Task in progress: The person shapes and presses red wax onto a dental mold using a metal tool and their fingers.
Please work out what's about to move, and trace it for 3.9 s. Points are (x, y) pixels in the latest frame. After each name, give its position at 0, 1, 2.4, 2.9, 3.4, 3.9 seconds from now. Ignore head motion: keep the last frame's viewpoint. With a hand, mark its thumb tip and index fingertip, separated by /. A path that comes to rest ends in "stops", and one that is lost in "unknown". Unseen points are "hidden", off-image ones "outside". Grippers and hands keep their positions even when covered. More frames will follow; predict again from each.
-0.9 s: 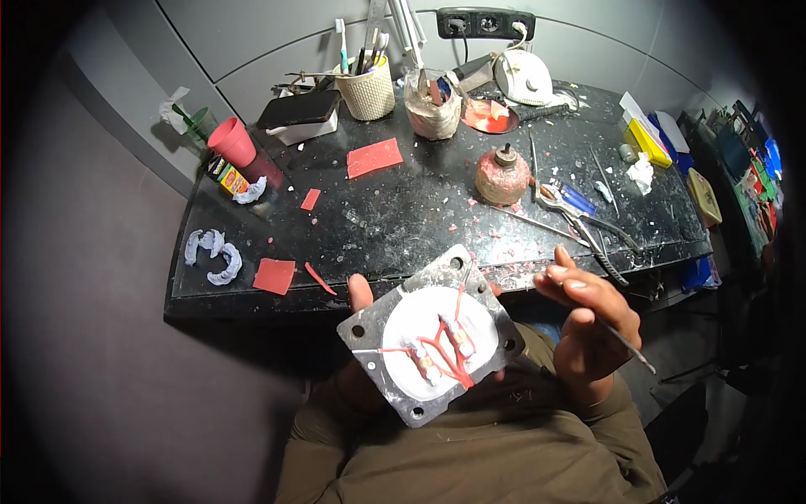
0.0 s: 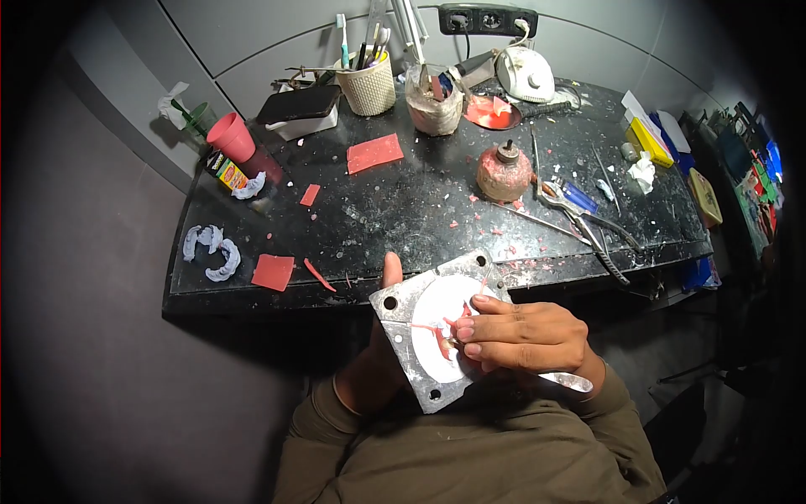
square metal dental flask with plaster mold and red wax: (443, 330) (444, 327) (440, 318) (436, 365) (429, 325) (402, 388)
metal wax knife: (523, 364) (521, 362) (511, 349) (626, 304) (614, 317) (642, 284)
left hand: (373, 257)/(478, 281) (379, 254)/(480, 276) (389, 253)/(475, 274) (319, 315)/(462, 285) (322, 311)/(456, 250) (283, 424)/(376, 300)
right hand: (477, 362)/(467, 346) (477, 358)/(466, 340) (476, 339)/(464, 320) (606, 298)/(587, 276) (578, 302)/(560, 267) (623, 274)/(604, 245)

